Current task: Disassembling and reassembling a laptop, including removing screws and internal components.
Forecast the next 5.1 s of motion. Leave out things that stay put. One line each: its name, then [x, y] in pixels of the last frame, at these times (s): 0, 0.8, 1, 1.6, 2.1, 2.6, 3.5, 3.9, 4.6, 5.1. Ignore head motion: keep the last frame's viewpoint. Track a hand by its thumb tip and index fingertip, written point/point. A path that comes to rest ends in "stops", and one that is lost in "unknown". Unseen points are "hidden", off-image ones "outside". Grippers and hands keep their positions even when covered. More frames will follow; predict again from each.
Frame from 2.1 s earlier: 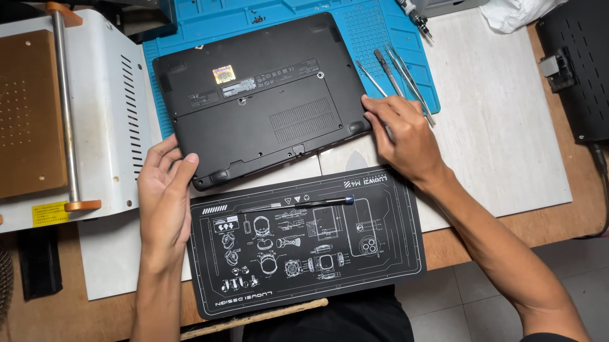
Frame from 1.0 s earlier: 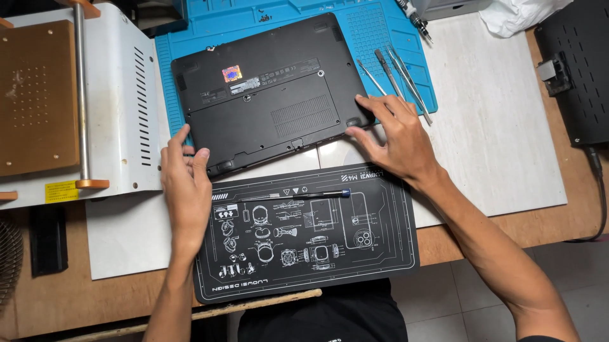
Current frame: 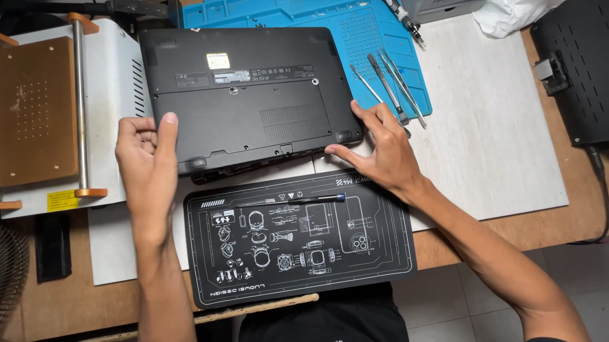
black laptop with red lid: [249, 102] [262, 104] [261, 104] [253, 106] [221, 67] [207, 57] [246, 78] [221, 67] [277, 67] [285, 121]
left hand: [168, 117]/[159, 124] [191, 144]/[173, 136] [195, 144]/[178, 134] [154, 138]/[153, 129] [310, 64]/[293, 24] [305, 39]/[302, 34] [229, 82]/[183, 68] [134, 98]/[103, 60] [199, 117]/[194, 110] [159, 140]/[179, 142]
right hand: [330, 149]/[352, 106] [325, 154]/[348, 106] [323, 161]/[342, 104] [348, 119]/[349, 102] [343, 67]/[357, 32] [323, 58]/[322, 19] [252, 64]/[253, 47] [241, 41]/[238, 32] [340, 49]/outside [365, 111]/[371, 84]

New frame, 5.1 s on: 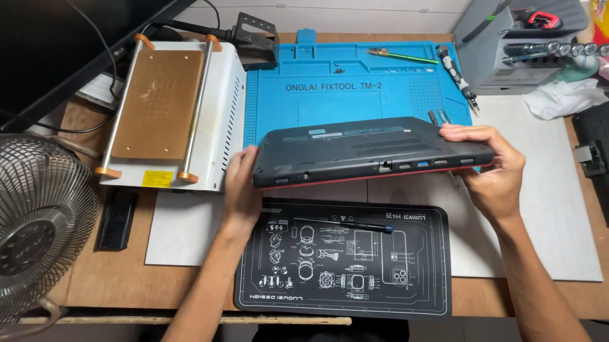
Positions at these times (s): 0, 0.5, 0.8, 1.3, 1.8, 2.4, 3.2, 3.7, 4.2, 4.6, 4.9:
black laptop with red lid: [366, 152] [353, 150] [362, 123] [373, 133] [373, 137] [364, 109] [361, 130] [350, 122] [353, 133] [346, 136] [344, 144]
bunch of metal tweezers and pry tools: [439, 118] [439, 118] [439, 118] [439, 118] [442, 125] [445, 131] hidden hidden [506, 146] [506, 146] [509, 161]
left hand: [251, 146]/[260, 151] [279, 147]/[272, 125] [282, 131]/[270, 101] [347, 130]/[320, 104] [386, 149]/[381, 119] [355, 67]/[322, 73] [307, 127]/[305, 125] [321, 150]/[315, 142] [336, 163]/[330, 158] [333, 166]/[323, 161] [332, 176]/[316, 177]
right hand: [442, 157]/[451, 137] [444, 176]/[450, 142] [429, 152]/[438, 122] [462, 118]/[475, 104] [427, 161]/[437, 136] [450, 144]/[458, 128] [439, 155]/[439, 132] [419, 163]/[421, 159] [509, 162]/[520, 158] [490, 166]/[506, 155] [382, 235]/[379, 216]

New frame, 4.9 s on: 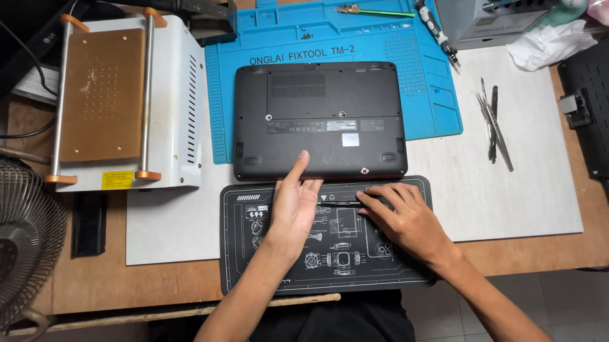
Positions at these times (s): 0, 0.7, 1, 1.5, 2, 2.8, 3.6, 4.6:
black screwdriver with blue cap: [333, 203] [383, 57] [328, 27] [338, 36] [349, 54] [361, 3] [372, 8] [370, 4]
cluster of small screws: [306, 35] [306, 35] [306, 35] [315, 45] [319, 41] [328, 30] [344, 38] [339, 33]
left hand: [307, 158]/[294, 159] [276, 196]/[294, 185] [268, 208]/[279, 185] [278, 108]/[285, 98] [310, 67]/[315, 67] [296, 65]/[301, 71] [327, 90]/[323, 74] [314, 76]/[314, 76]
right hand: [364, 213]/[360, 194] [434, 62]/[425, 79] [363, 32]/[367, 45] [377, 19]/[381, 39] [380, 27]/[407, 60] outside outside outside

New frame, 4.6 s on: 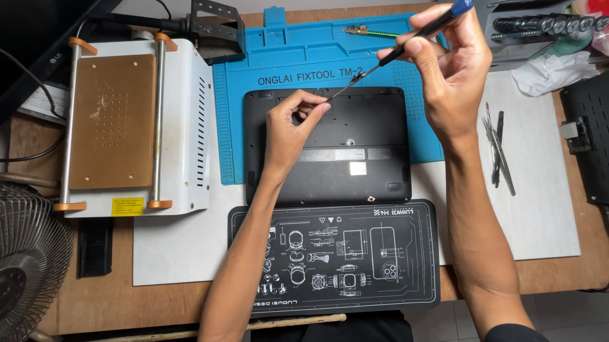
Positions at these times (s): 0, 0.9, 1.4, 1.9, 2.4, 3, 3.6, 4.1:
black screwdriver with blue cap: [392, 55] [459, 53] [447, 51] [449, 53] [446, 51] [467, 53] [461, 56] [455, 59]
cluster of small screws: [358, 77] [447, 73] [434, 71] [435, 75] [430, 72] [445, 69] [436, 75] [430, 78]
left hand: [327, 105]/[326, 106] [345, 125]/[341, 117] [342, 122]/[340, 124] [341, 121]/[337, 123] [371, 101]/[369, 102] [398, 98]/[399, 90] [399, 102]/[400, 94] [396, 101]/[396, 96]
right hand: [412, 34]/[418, 25] [475, 42]/[513, 23] [447, 42]/[491, 24] [473, 27]/[496, 8] [457, 31]/[491, 5] [515, 19]/outside [487, 30]/outside [474, 38]/[554, 2]

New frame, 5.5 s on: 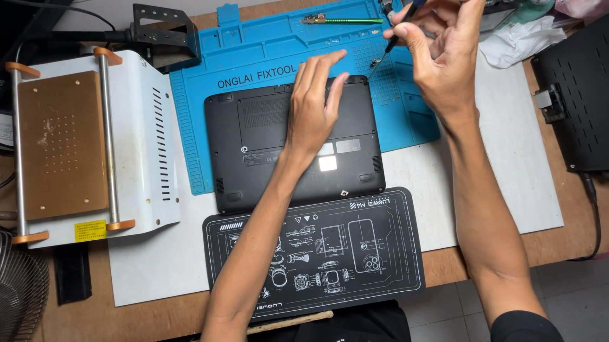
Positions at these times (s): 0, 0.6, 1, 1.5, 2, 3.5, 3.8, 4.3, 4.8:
black screwdriver with blue cap: [393, 40] [394, 42] [395, 36] [378, 39] [330, 96] [328, 111] [335, 104] [359, 116] [424, 136]
cluster of small screws: [375, 64] [384, 61] [383, 63] [355, 59] [291, 109] [292, 114] [294, 112] [326, 125] [395, 147]
left hand: [345, 75]/[345, 55] [354, 53]/[356, 51] [313, 96]/[316, 90] [268, 111]/[275, 103] [270, 119]/[279, 111] [272, 117]/[282, 115] [271, 118]/[281, 117] [260, 114]/[267, 113] [336, 123]/[337, 125]
right hand: [401, 20]/outside [394, 28]/outside [401, 14]/outside [392, 16]/outside [355, 85]/[417, 62] [351, 99]/[414, 105] [360, 86]/[421, 87] [383, 103]/[438, 106] [448, 124]/[496, 122]

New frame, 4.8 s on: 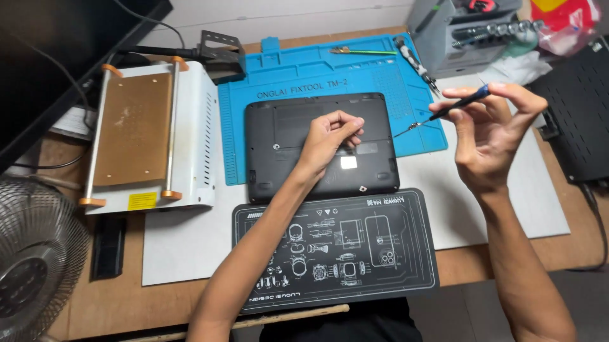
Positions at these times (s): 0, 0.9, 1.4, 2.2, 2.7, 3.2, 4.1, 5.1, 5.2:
black screwdriver with blue cap: [438, 115] [424, 105] [422, 108] [421, 106] [429, 108] [445, 118] [437, 176] [437, 168] [437, 168]
cluster of small screws: [414, 125] [408, 118] [406, 124] [407, 117] [411, 114] [413, 120] [419, 178] [420, 171] [420, 172]
left hand: [360, 123]/[361, 126] [371, 126]/[371, 134] [375, 128]/[374, 137] [373, 127]/[374, 137] [370, 125]/[373, 137] [371, 128]/[369, 138] [360, 116]/[381, 122] [416, 173]/[425, 172] [417, 172]/[419, 175]
right hand: [456, 108]/[492, 96] [424, 97]/[456, 80] [417, 101]/[453, 86] [424, 99]/[452, 83] [438, 101]/[474, 87] [469, 113]/[519, 113] [426, 182]/[477, 173] [444, 170]/[476, 158] [444, 169]/[476, 157]

